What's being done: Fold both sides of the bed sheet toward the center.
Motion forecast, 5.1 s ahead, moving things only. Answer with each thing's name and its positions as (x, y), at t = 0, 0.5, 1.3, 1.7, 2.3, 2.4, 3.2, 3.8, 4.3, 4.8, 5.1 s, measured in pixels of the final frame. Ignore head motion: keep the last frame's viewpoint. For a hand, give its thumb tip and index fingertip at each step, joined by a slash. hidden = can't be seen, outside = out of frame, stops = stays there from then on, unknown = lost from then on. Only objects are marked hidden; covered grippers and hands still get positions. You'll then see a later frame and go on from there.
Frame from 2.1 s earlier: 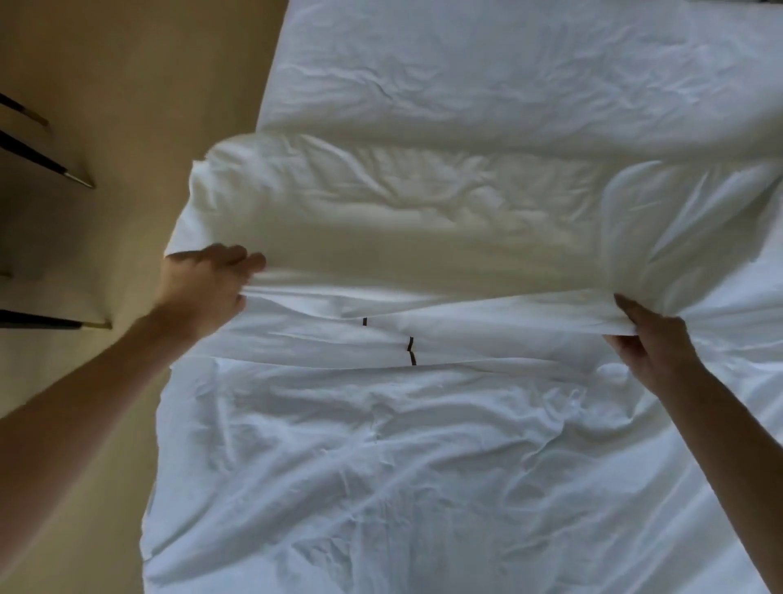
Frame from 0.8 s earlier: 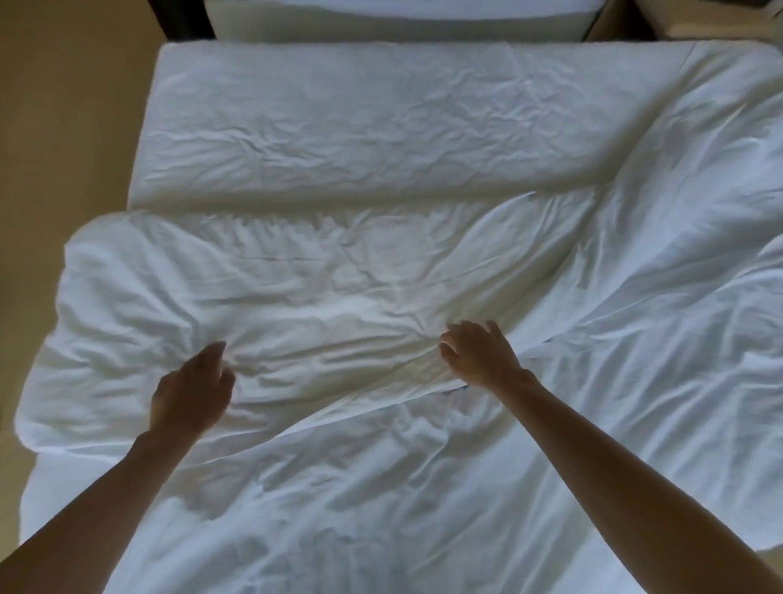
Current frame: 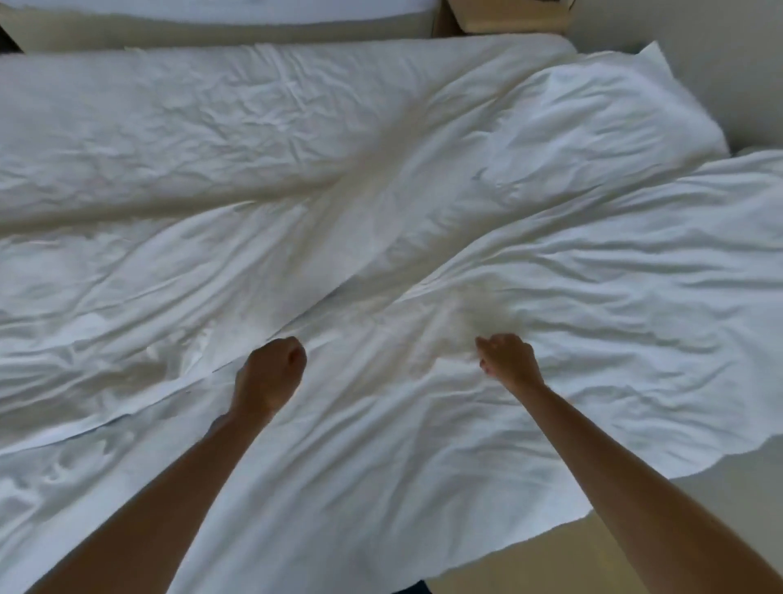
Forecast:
white duvet (bed sheet): (367, 318) (381, 305) (408, 299) (408, 299) (452, 314) (467, 328) (556, 364) (586, 321) (604, 316) (588, 320) (381, 337)
left hand: (293, 356)/(297, 367) (413, 451)/(391, 446) (447, 544)/outside (480, 467)/(504, 520) (490, 514)/(498, 543) (503, 545)/(509, 584) (531, 472)/(519, 483) (525, 373)/(500, 354) (541, 354)/(520, 329) (595, 380)/(577, 352) (556, 348)/(553, 343)
right hand: (479, 341)/(480, 365) (551, 398)/(556, 431) (660, 477)/(660, 509) (711, 395)/(703, 442) (735, 433)/(770, 454) (773, 464)/outside outside (764, 278)/(768, 261) outside (745, 339)/(738, 306) (734, 322)/(724, 301)

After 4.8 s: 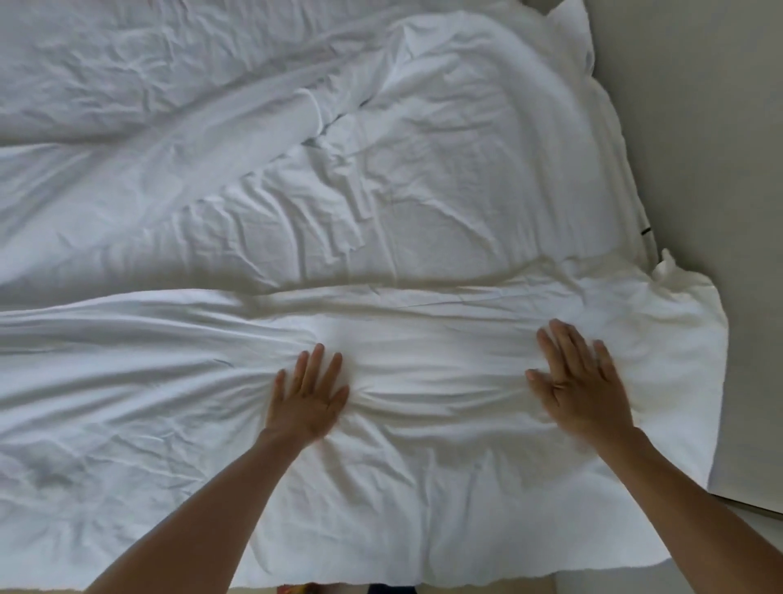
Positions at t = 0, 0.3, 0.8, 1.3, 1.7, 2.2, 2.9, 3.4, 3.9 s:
white duvet (bed sheet): (355, 318) (314, 316) (314, 316) (175, 268) (192, 277) (271, 258) (325, 248) (370, 255) (349, 266)
left hand: (344, 388)/(337, 354) (276, 341)/(290, 336) (89, 152)/(89, 152) (118, 150)/(126, 166) (119, 310)/(141, 286) (222, 149)/(237, 183) (343, 283)/(377, 264) (320, 320)/(377, 277) (301, 348)/(353, 291)
right hand: (537, 374)/(549, 333) (501, 349)/(502, 321) (275, 325)/(287, 322) (270, 316)/(294, 315) (272, 318)/(282, 298) (358, 294)/(343, 293) (335, 181)/(395, 99) (509, 268)/(521, 264) (480, 299)/(478, 325)

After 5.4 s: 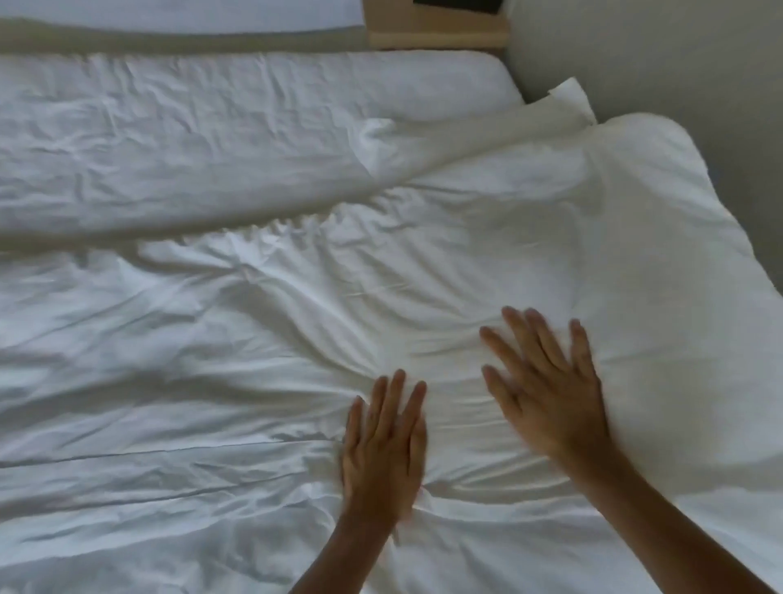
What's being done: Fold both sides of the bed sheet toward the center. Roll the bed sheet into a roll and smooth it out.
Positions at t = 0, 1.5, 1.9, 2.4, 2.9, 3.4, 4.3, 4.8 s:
white duvet (bed sheet): (379, 416) (444, 440) (441, 440) (462, 438) (452, 441) (427, 461) outside outside
left hand: (416, 423)/(418, 382) (546, 438)/(547, 384) (548, 462)/(539, 409) (551, 452)/(545, 396) (546, 457)/(539, 401) (548, 456)/(549, 401) outside outside
right hand: (495, 370)/(494, 331) (722, 347)/(763, 346) outside outside outside/(755, 397) outside outside outside

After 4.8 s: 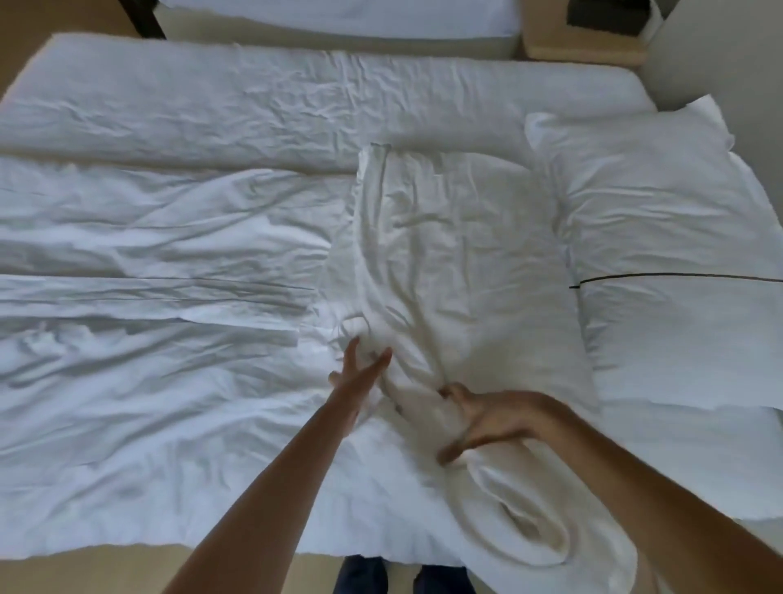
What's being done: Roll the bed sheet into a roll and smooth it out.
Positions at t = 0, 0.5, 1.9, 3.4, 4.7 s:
white duvet (bed sheet): (330, 349) (335, 338) (312, 315) (230, 372) (5, 370)
left hand: (395, 348)/(360, 336) (365, 371)/(362, 354) (372, 315)/(352, 318) (289, 536)/(286, 513) outside
right hand: (438, 460)/(440, 396) (347, 487)/(344, 439) (355, 195)/(375, 176) (291, 544)/(323, 489) outside

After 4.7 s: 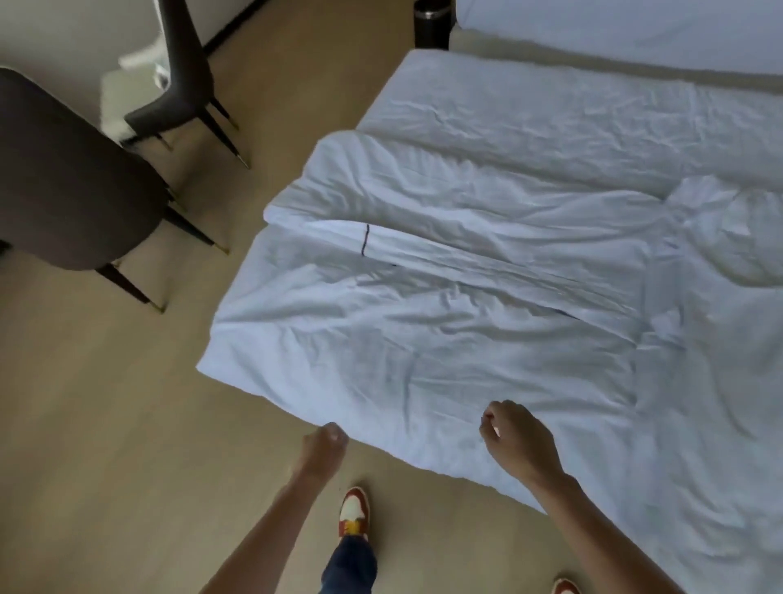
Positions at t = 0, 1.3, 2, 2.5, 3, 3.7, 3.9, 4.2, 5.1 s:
white duvet (bed sheet): (526, 325) (386, 297) (511, 301) (626, 344) (569, 327) (597, 323) (643, 342) (636, 352) (602, 313)
left hand: (341, 440)/(345, 447) (203, 350)/(208, 350) (489, 361)/(505, 321) (492, 459)/(515, 430) (423, 278)/(429, 278) (463, 269)/(462, 252) (491, 276)/(484, 261) (488, 271)/(484, 259) (580, 188)/(575, 186)
right hand: (489, 420)/(492, 428) (345, 372)/(352, 346) unknown

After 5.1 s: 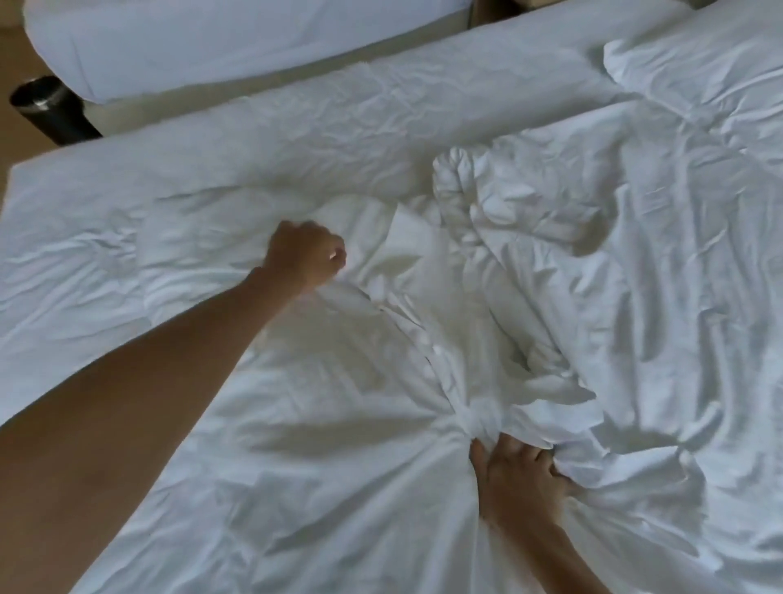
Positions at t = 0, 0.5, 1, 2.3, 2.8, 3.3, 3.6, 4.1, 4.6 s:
white duvet (bed sheet): (477, 367) (490, 348) (486, 360) (558, 415) (564, 462) (494, 477) (451, 468) (655, 589) outside
left hand: (343, 252)/(336, 248) (308, 202)/(285, 176) (372, 115)/(339, 100) (372, 489)/(364, 440) (336, 582)/(336, 538) outside outside outside outside
right hand: (478, 445)/(513, 446) (479, 432)/(532, 393) (465, 492)/(521, 403) outside/(476, 543) outside/(509, 586) outside/(261, 493) (275, 551)/(262, 463) (297, 474)/(275, 393) outside

